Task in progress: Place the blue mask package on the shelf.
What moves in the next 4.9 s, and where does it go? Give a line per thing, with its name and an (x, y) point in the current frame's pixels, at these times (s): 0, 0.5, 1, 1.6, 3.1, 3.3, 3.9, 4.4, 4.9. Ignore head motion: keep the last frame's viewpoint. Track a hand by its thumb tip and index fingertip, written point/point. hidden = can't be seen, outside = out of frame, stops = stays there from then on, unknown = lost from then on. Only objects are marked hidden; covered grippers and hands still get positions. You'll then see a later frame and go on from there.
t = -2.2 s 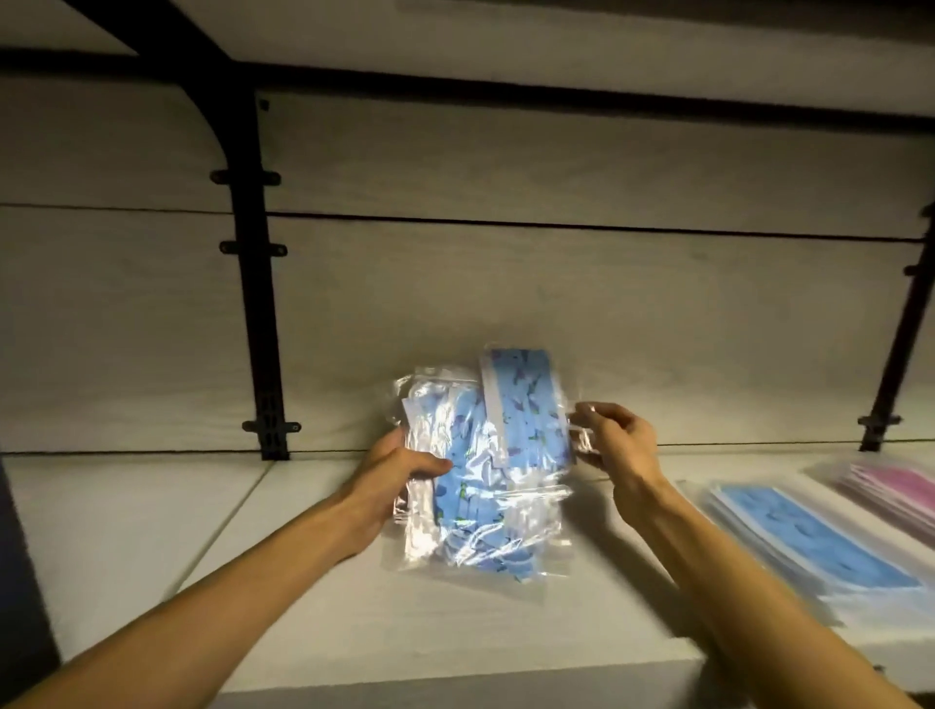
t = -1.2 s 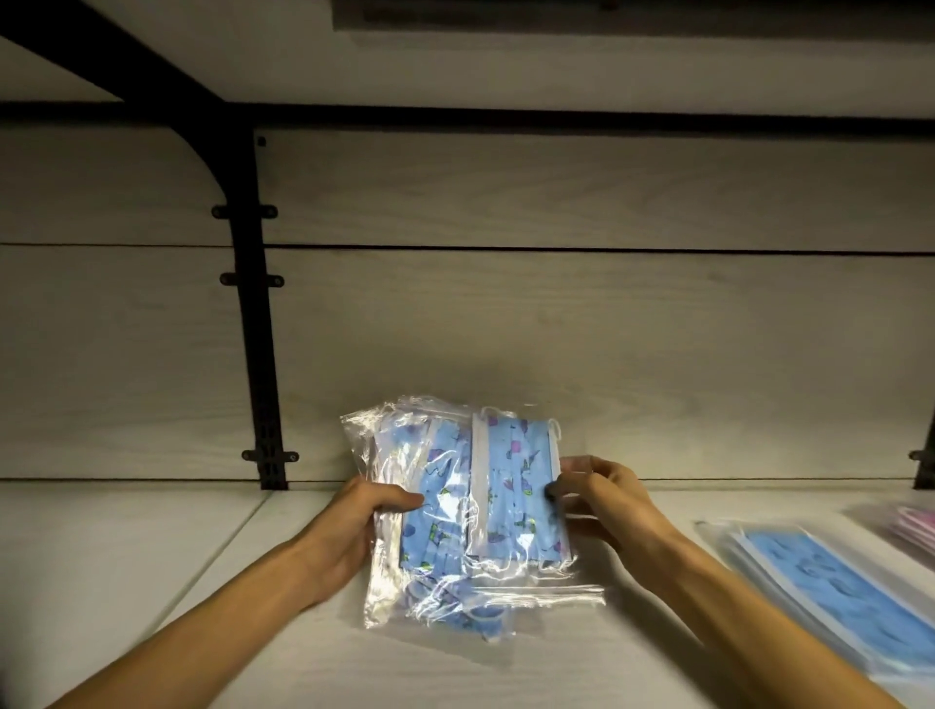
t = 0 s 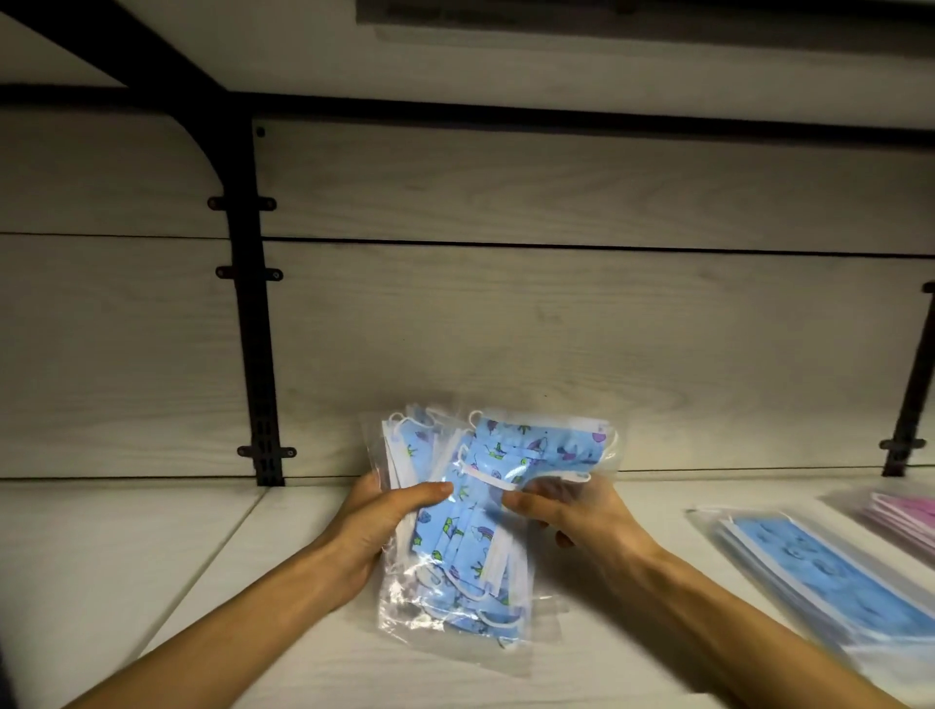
bundle of blue patterned mask packets: (467, 526) (461, 520) (469, 523) (499, 515) (501, 520) (500, 523) (507, 507) (456, 512) (435, 541)
left hand: (452, 489)/(444, 471) (440, 460)/(436, 456) (430, 482)/(419, 466) (479, 499)/(460, 461) (444, 468)/(426, 455) (459, 472)/(437, 448) (420, 437)/(401, 437) (429, 447)/(451, 466) (420, 441)/(459, 481)
right hand: (503, 495)/(513, 497) (523, 458)/(560, 472) (556, 485)/(564, 500) (555, 482)/(552, 500) (572, 496)/(548, 492) (555, 504)/(537, 494) (612, 473)/(607, 475) (615, 459)/(615, 440) (469, 537)/(430, 489)

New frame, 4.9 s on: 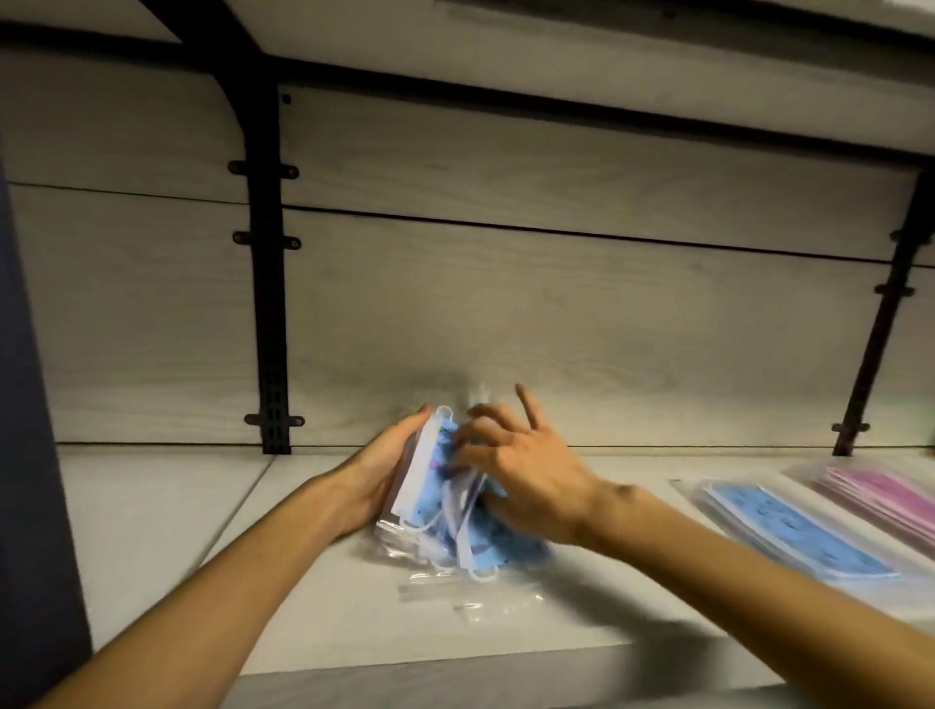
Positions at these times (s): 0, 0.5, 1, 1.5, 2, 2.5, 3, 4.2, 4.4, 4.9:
bundle of blue patterned mask packets: (453, 500) (496, 469) (508, 458) (507, 448) (507, 446) (517, 442) (532, 413) (530, 410) (527, 443) (522, 463)
left hand: (438, 408)/(475, 445) (480, 450)/(468, 425) (450, 413)/(468, 419) (453, 399)/(455, 414) (461, 412)/(449, 404) (489, 420)/(491, 419) (523, 430)/(497, 382) (466, 412)/(465, 391) (468, 438)/(461, 425) (500, 459)/(464, 417)
right hand: (484, 496)/(446, 452) (510, 458)/(575, 406) (548, 435)/(576, 462) (549, 442)/(589, 470) (561, 442)/(575, 451) (556, 428)/(543, 428) (551, 419)/(567, 373) (585, 428)/(589, 406) (589, 441)/(584, 429) (579, 461)/(583, 426)

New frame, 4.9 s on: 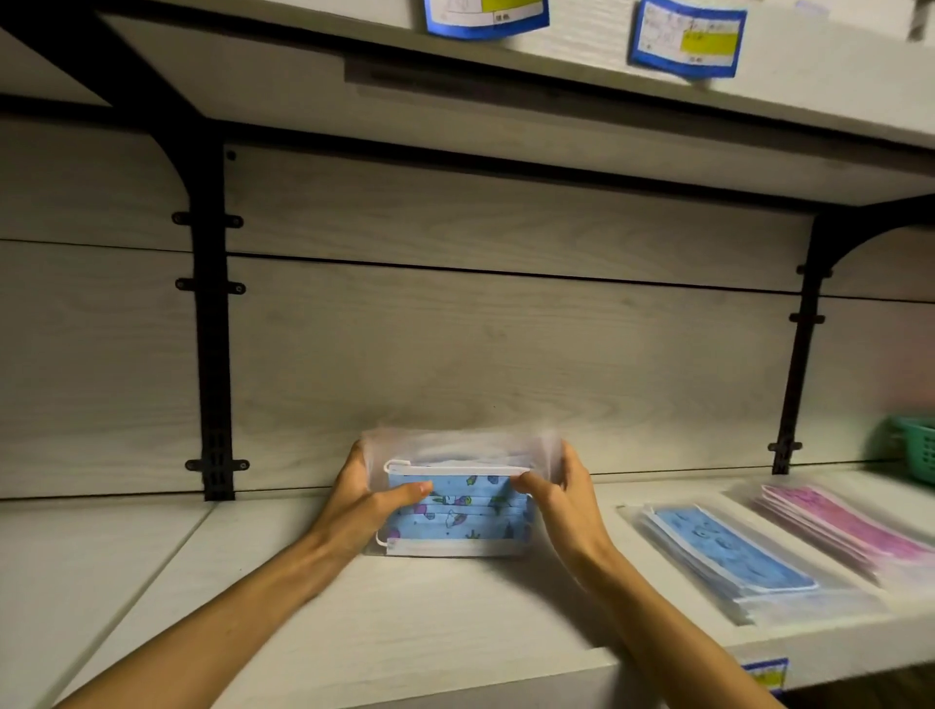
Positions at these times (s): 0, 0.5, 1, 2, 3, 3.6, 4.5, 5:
bundle of blue patterned mask packets: (460, 497) (480, 507) (511, 499) (572, 459) (574, 479) (596, 568) (550, 551) (537, 547)
left hand: (437, 494)/(405, 453) (441, 492)/(412, 471) (436, 485)/(424, 451) (505, 484)/(489, 460) (515, 461)/(502, 455) (537, 642)/(538, 562) (506, 529)/(485, 527) (495, 484)/(460, 470)
right hand: (512, 492)/(520, 457) (525, 496)/(530, 470) (553, 473)/(562, 420) (568, 493)/(563, 456) (563, 475)/(567, 477) (582, 618)/(604, 568) (540, 506)/(561, 500) (506, 499)/(518, 488)

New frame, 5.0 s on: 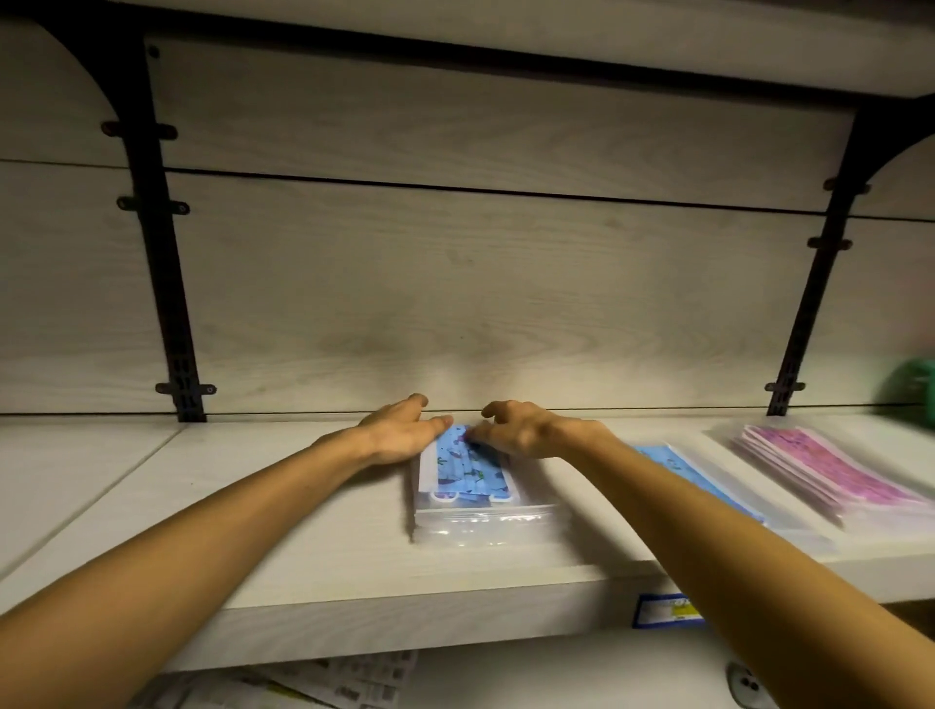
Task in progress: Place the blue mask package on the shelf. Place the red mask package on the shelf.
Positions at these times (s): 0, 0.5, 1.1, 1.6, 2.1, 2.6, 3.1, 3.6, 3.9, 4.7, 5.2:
bundle of blue patterned mask packets: (473, 475) (474, 488) (491, 493) (549, 503) (528, 499) (521, 504) (296, 651) hidden hidden hidden hidden
left hand: (452, 414)/(425, 400) (463, 412)/(443, 418) (448, 432)/(434, 458) (492, 454)/(485, 461) (481, 488)/(480, 463) (469, 469)/(460, 433) outside outside outside outside outside
right hand: (463, 430)/(484, 420) (472, 424)/(495, 431) (516, 463)/(536, 474) (572, 469)/(580, 475) (516, 481)/(509, 461) (511, 462)/(512, 433) outside outside outside outside outside

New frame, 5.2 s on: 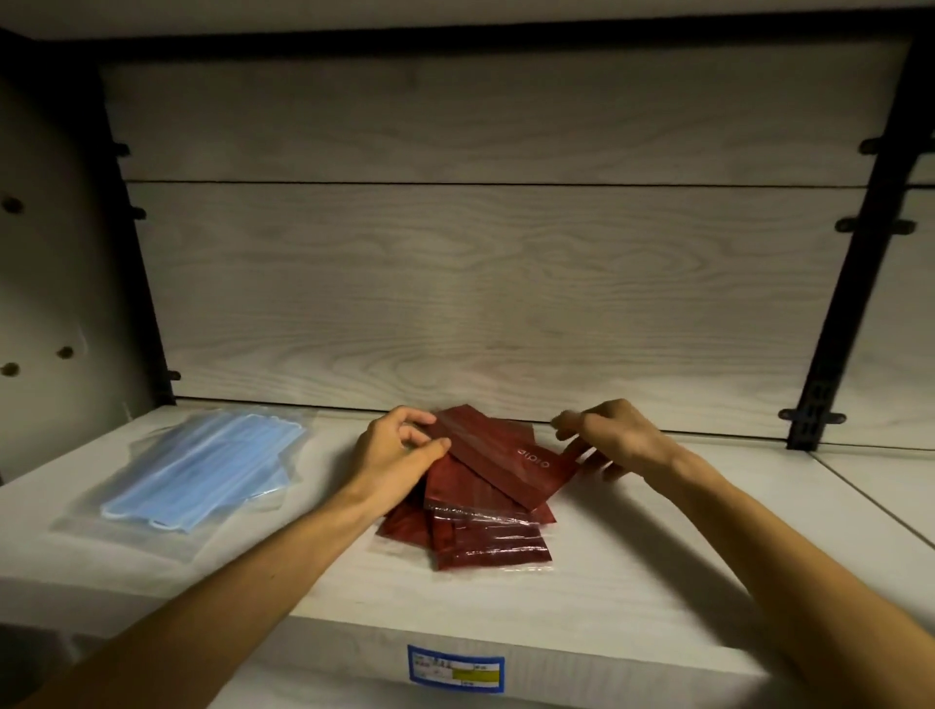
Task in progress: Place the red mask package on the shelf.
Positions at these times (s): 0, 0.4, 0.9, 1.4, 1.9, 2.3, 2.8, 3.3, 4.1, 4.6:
stack of red mask packets: (470, 487) (461, 471) (449, 458) (442, 474) (443, 484) (438, 441) (465, 449) (420, 443) (448, 463) (427, 453)
red mask packet: (504, 455) (532, 423) (522, 405) (554, 471) (534, 500) (550, 364) (482, 442) hidden hidden hidden
left hand: (444, 442)/(432, 423) (433, 442)/(418, 415) (435, 434)/(440, 416) (456, 433)/(454, 436) (465, 435)/(464, 445) (405, 435)/(424, 416) (460, 426)/(464, 426) (408, 429)/(415, 433) (445, 433)/(438, 425) (408, 418)/(413, 421)
right hand: (554, 423)/(561, 447) (563, 419)/(558, 428) (557, 420)/(549, 419) (591, 434)/(571, 436) (551, 458)/(525, 419) (596, 397)/(594, 397) (508, 427)/(523, 456) (513, 475)/(529, 480) (495, 447)/(504, 432) (536, 478)/(533, 472)

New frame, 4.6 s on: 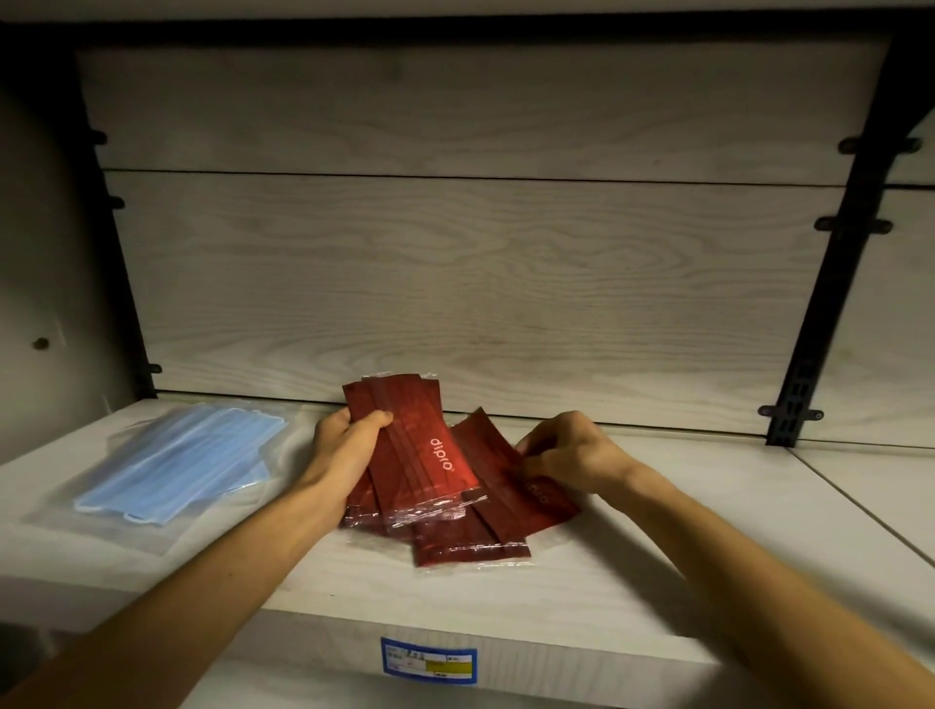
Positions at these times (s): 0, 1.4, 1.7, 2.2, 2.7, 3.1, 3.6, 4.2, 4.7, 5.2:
stack of red mask packets: (409, 447) (375, 435) (411, 451) (424, 460) (412, 456) (402, 442) (359, 447) (389, 442) (401, 452) (351, 404)
red mask packet: hidden (515, 443) (531, 381) (476, 413) (453, 443) (410, 440) hidden hidden hidden hidden
red mask packet: (470, 537) (470, 537) (470, 537) (470, 537) (470, 537) (470, 537) (495, 510) (566, 426) (488, 397) (359, 400)
left hand: (389, 413)/(395, 416) (360, 414)/(368, 420) (387, 427)/(388, 427) (417, 439)/(413, 418) (398, 379)/(412, 405) (393, 430)/(385, 415) (356, 426)/(344, 425) (382, 432)/(378, 420) (381, 395)/(385, 406) (349, 380)/(346, 380)
right hand: (517, 473)/(514, 467) (535, 428)/(527, 419) (554, 393)/(546, 379) (478, 416)/(494, 418) (502, 436)/(500, 444) (474, 422)/(498, 451) (516, 471)/(515, 469) (581, 419)/(571, 414) (512, 404)/(515, 400) (420, 469)/(446, 457)

